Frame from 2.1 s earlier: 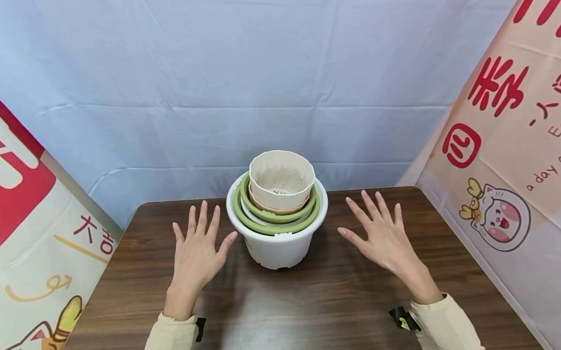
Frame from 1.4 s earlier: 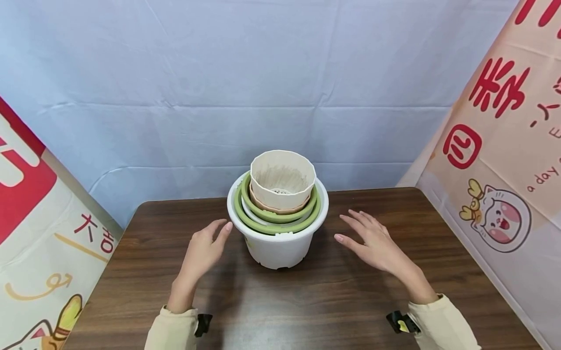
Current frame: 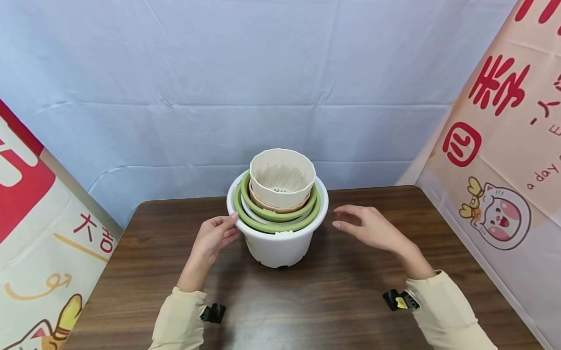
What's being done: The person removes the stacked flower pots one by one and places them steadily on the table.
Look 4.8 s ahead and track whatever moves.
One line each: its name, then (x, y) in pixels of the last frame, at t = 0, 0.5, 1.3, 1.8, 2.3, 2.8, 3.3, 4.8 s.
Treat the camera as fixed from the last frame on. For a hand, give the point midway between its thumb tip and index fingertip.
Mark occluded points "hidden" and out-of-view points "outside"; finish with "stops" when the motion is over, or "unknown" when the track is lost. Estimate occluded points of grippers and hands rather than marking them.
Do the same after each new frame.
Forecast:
cream faceted flower pot: (282, 179) (282, 179) (282, 179) (282, 179) (282, 178) (282, 179) (284, 177) (316, 144)
right hand: (340, 218) (334, 197) (326, 172) (322, 171) (319, 177) (322, 178) (323, 176) (359, 141)

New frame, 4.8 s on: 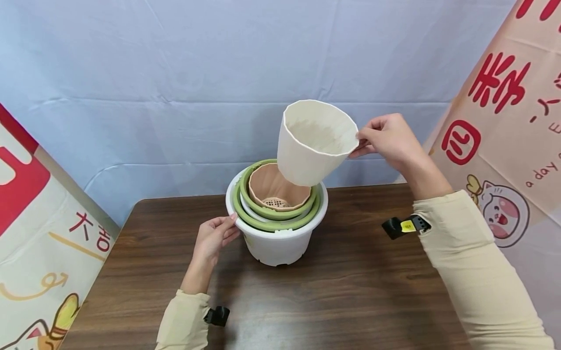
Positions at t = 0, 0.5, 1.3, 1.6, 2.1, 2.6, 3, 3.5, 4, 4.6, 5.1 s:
cream faceted flower pot: (316, 142) (343, 141) (358, 168) (357, 180) (350, 200) (344, 206) (340, 207) (338, 207) (335, 203) (331, 198) (328, 195)
right hand: (359, 139) (385, 139) (396, 166) (392, 180) (384, 202) (376, 209) (371, 209) (368, 210) (364, 204) (357, 201) (354, 199)

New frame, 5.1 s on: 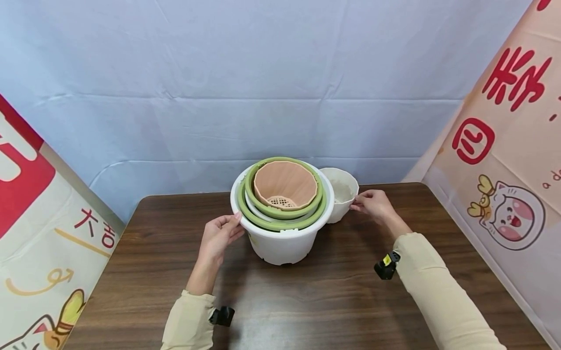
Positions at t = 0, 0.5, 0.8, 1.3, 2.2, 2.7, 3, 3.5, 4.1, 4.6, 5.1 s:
right hand: (361, 198) (363, 194) (363, 191) (358, 186) (342, 179) (334, 176) (328, 176) (322, 176) stops

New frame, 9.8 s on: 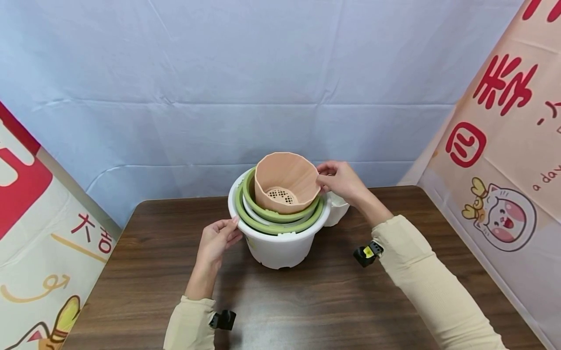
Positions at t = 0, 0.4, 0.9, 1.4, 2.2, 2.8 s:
peach faceted flower pot: (288, 183) (287, 182) (288, 181) (292, 178) (299, 171) hidden
right hand: (323, 177) (322, 177) (324, 173) (328, 169) (339, 160) unknown

